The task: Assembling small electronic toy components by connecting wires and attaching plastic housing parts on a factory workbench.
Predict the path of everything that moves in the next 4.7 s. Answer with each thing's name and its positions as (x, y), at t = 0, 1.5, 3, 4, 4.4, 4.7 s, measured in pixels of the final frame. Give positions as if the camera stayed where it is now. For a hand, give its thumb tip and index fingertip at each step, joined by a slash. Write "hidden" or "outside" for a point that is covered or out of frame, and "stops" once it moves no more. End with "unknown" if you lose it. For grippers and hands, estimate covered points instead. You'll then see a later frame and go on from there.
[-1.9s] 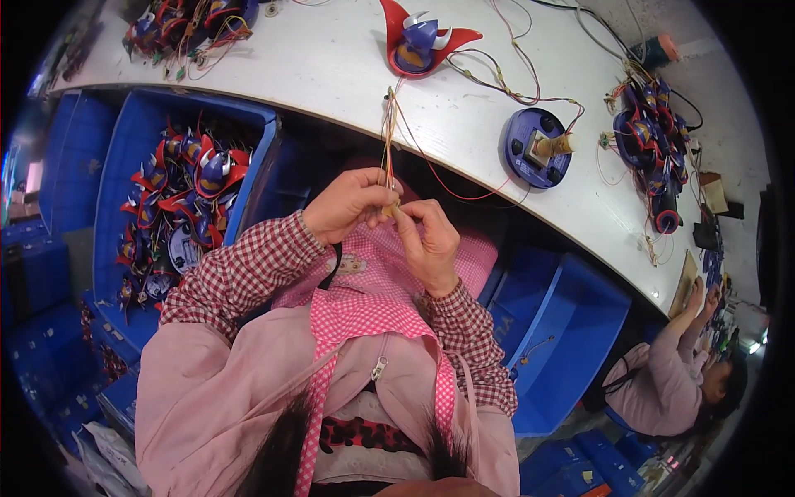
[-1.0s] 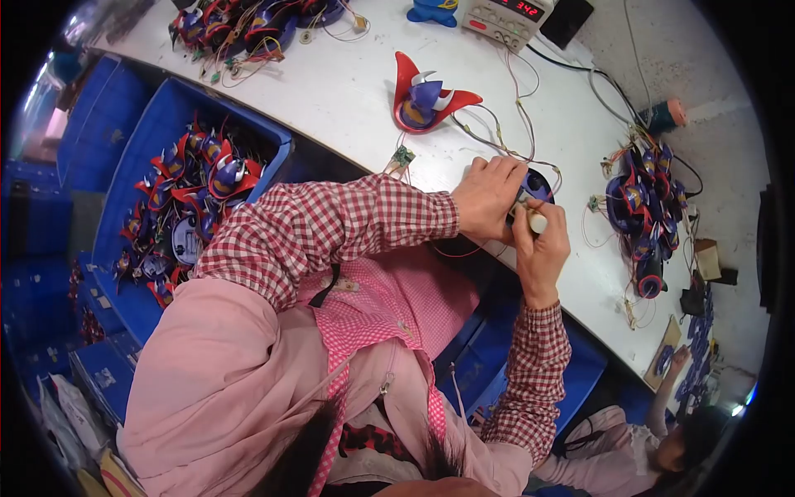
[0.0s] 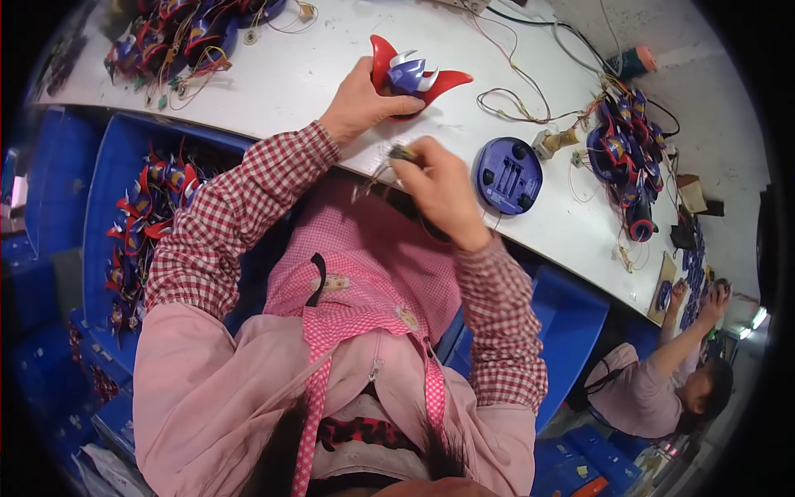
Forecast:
purple toy head with red collar: (407, 75) (108, 170) hidden hidden hidden hidden
round purple battery base: (509, 175) (134, 176) hidden hidden hidden hidden
purple toy head with red collar: hidden hidden (613, 138) (312, 92) (335, 48) (341, 51)
round purple battery base: hidden hidden (611, 165) (576, 203) (506, 184) (486, 182)
left hand: (416, 103)/(393, 70) (123, 162)/(120, 151) (608, 162)/(596, 109) (344, 144)/(309, 69) (361, 84)/(315, 34) (353, 83)/(312, 43)
right hand: (393, 163)/(406, 153) (337, 172)/(340, 172) (593, 159)/(585, 171) (594, 220)/(596, 211) (529, 206)/(525, 213) (502, 210)/(496, 225)

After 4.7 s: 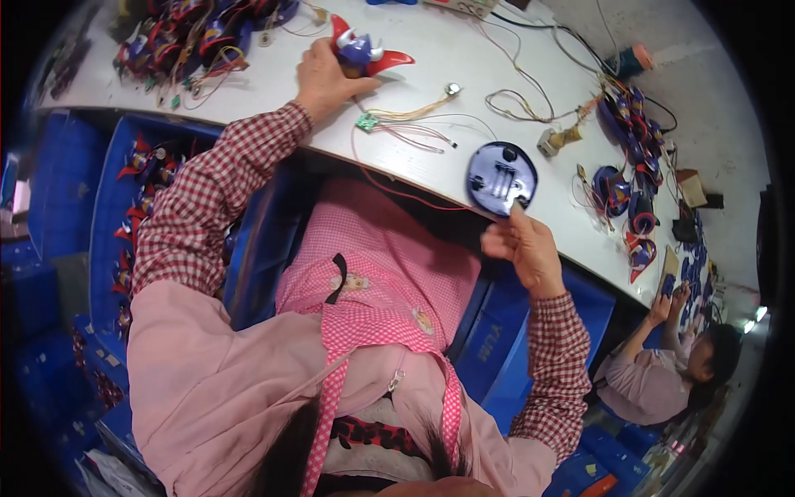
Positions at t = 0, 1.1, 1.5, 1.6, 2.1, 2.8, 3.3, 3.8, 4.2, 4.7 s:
tan wired test plug: (559, 140) (513, 188) stops
purple toy head with red collar: (360, 52) (347, 62) stops
wire harness with small circuit boards: (404, 121) (404, 121) (404, 121) (404, 121) (404, 114) (413, 120) (351, 139) (342, 155) (341, 149) (341, 145)
left hand: (372, 83)/(333, 43) (478, 157)/(473, 148) (482, 161)/(475, 150) (473, 157)/(466, 144) (377, 147)/(377, 116) (388, 154)/(383, 119) (408, 153)/(410, 162) (356, 179)/(368, 176) (360, 187)/(365, 176) (356, 179)/(357, 175)
right hand: (516, 207)/(509, 222) (503, 190)/(517, 181) (502, 185)/(514, 174) (502, 184)/(516, 171) (439, 110)/(455, 91) (450, 80)/(456, 75) (418, 141)/(421, 137) (413, 164)/(410, 154) (390, 188)/(392, 174) (381, 196)/(383, 185)

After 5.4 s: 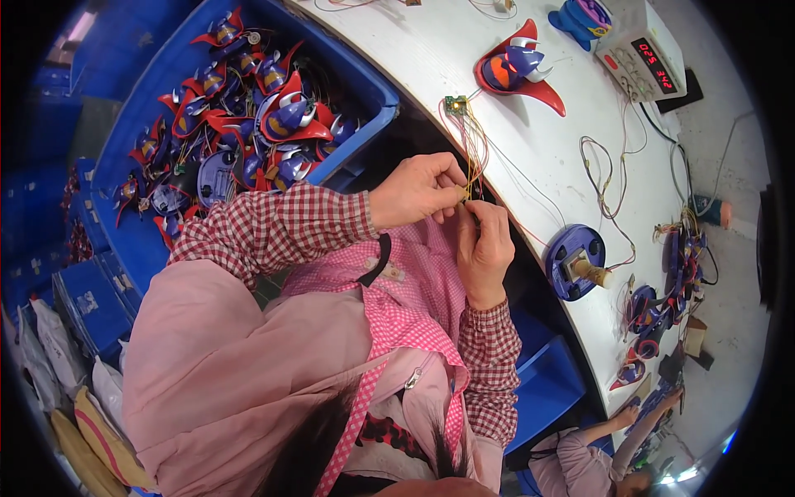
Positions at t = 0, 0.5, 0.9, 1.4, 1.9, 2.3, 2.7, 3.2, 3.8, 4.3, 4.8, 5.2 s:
tan wired test plug: (588, 271) (588, 271) (588, 271) (588, 271) (584, 275) (631, 247) (637, 258) stops
purple toy head with red collar: (515, 66) (515, 66) (515, 66) (515, 66) (515, 66) (515, 66) (508, 62) (542, 84) (610, 247) (253, 19) (236, 65) hidden
round purple battery base: (574, 262) (574, 262) (574, 262) (574, 262) (590, 245) (585, 256) (585, 256) (585, 256) (583, 264) (250, 64) hidden hidden
wire harness with small circuit boards: (471, 145) (471, 145) (469, 146) (483, 157) (484, 147) (484, 147) (484, 147) (548, 191) hidden hidden hidden hidden
left hand: (462, 194)/(461, 189) (464, 192)/(462, 187) (460, 193)/(459, 190) (465, 211)/(471, 177) (553, 286)/(594, 222) (531, 221)/(557, 174) (504, 90)/(500, 42) (549, 101)/(550, 87) (585, 273)/(590, 220) (255, 52)/(266, 18) (218, 68)/(203, 54) (616, 324)/(630, 277)

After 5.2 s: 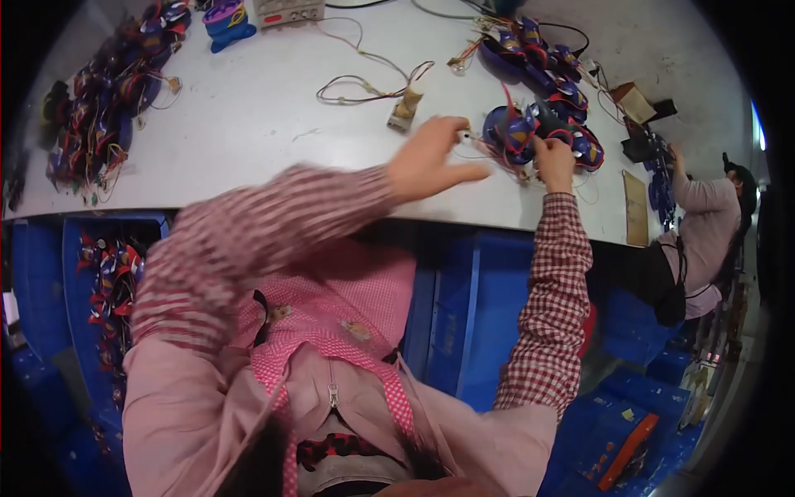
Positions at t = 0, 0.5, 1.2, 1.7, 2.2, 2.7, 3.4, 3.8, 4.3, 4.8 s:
tan wired test plug: (405, 109) (405, 109) (405, 109) (416, 102) (379, 148) (379, 145) (363, 151) stops
purple toy head with red collar: (515, 130) (515, 103) (230, 109) (219, 105) (207, 129) stops
round purple battery base: (502, 129) (535, 153) (381, 161) (387, 154) (381, 156) (381, 155) (366, 155) stops
wire harness with small circuit boards: hidden hidden (240, 161) (240, 161) (240, 161) (240, 161) (240, 161) (247, 158) (243, 157) (300, 126)
left hand: (477, 175)/(453, 126) (523, 147)/(501, 106) (249, 142)/(234, 102) (230, 120)/(209, 103) (356, 134)/(345, 124) (356, 128)/(349, 121) (193, 212)/(187, 195) (211, 179)/(203, 175) (211, 166)/(205, 162) (292, 138)/(285, 122)
right hand: (535, 140)/(539, 149) (547, 145)/(545, 143) (409, 151)/(407, 153) (420, 89)/(437, 83) (377, 150)/(390, 137) (372, 145)/(383, 137) (249, 169)/(251, 151) (243, 231)/(254, 209) (243, 250)/(239, 253) (248, 226)/(249, 216)

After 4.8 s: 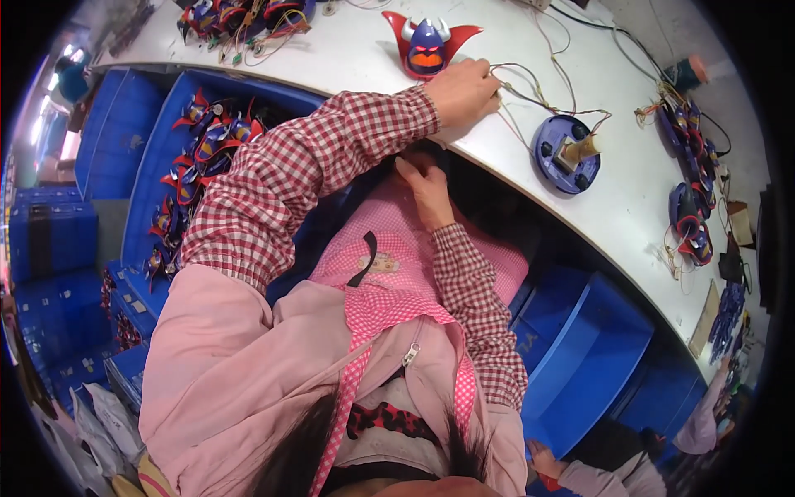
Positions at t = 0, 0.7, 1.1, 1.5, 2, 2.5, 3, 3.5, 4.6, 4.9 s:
tan wired test plug: (576, 152) (576, 152) (576, 152) (576, 152) (576, 152) (576, 152) (576, 152) (576, 152) (575, 162) (625, 126)
round purple battery base: (566, 154) (566, 154) (566, 154) (566, 154) (566, 154) (566, 154) (566, 154) (566, 154) (574, 139) (570, 146)
wire harness with small circuit boards: (497, 94) (476, 96) (431, 128) (420, 115) (411, 108) (401, 111) (400, 107) (397, 111) (422, 105) (422, 105)
left hand: (499, 102)/(496, 84) (495, 88)/(492, 79) (476, 104)/(477, 99) (439, 135)/(449, 123) (421, 151)/(428, 146) (415, 157)/(421, 155) (415, 154)/(423, 154) (416, 154)/(424, 154) (562, 191)/(563, 115) (560, 185)/(559, 116)
right hand: (404, 160)/(405, 151) (390, 186)/(383, 179) (407, 194)/(399, 190) (429, 190)/(428, 186) (438, 178)/(442, 171) (427, 173)/(433, 166) unknown

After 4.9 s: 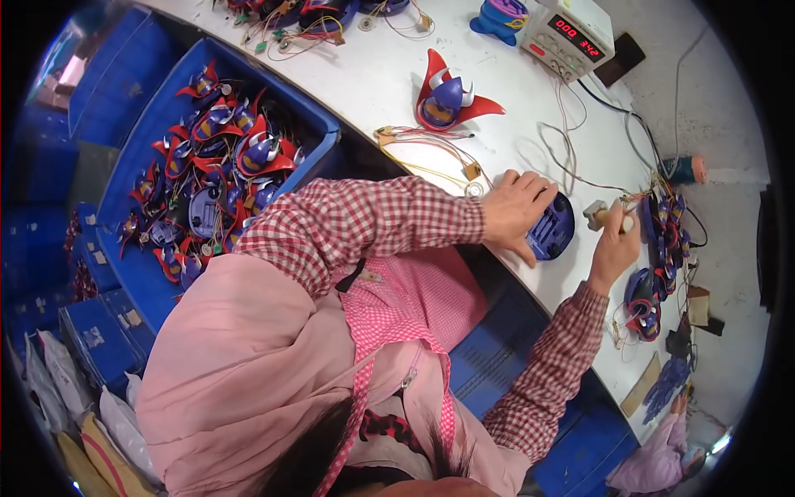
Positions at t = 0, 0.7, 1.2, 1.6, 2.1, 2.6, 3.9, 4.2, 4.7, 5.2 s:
purple toy head with red collar: (447, 99) (467, 104) (518, 122) (564, 228) (390, 93) (122, 208) hidden hidden hidden hidden
round purple battery base: (550, 227) (540, 212) (540, 212) (542, 248) (413, 142) (147, 209) hidden hidden hidden hidden
wire harness with small circuit boards: (429, 149) (469, 172) (512, 194) hidden hidden hidden hidden hidden hidden hidden
purple toy head with red collar: hidden hidden hidden hidden hidden hidden (642, 306) (641, 282) (619, 258) (605, 285)
round purple battery base: hidden hidden hidden hidden hidden hidden (638, 291) (634, 290) (625, 258) (640, 321)
left hand: (531, 255)/(549, 195) (460, 127)/(461, 85) (520, 130)/(520, 118) (539, 240)/(551, 204) (376, 108)/(402, 77) (128, 204)/(124, 192) (520, 263)/(526, 251) (640, 297)/(633, 267) (609, 273)/(621, 238) (591, 311)/(603, 289)
right hand: (615, 207)/(615, 211) (397, 150)/(394, 131) (547, 187)/(558, 177) (567, 232)/(579, 230) (472, 169)/(493, 124) (402, 182)/(396, 181) (661, 315)/(659, 312) (640, 293)/(643, 292) (627, 267)/(633, 269) (641, 339)/(635, 339)

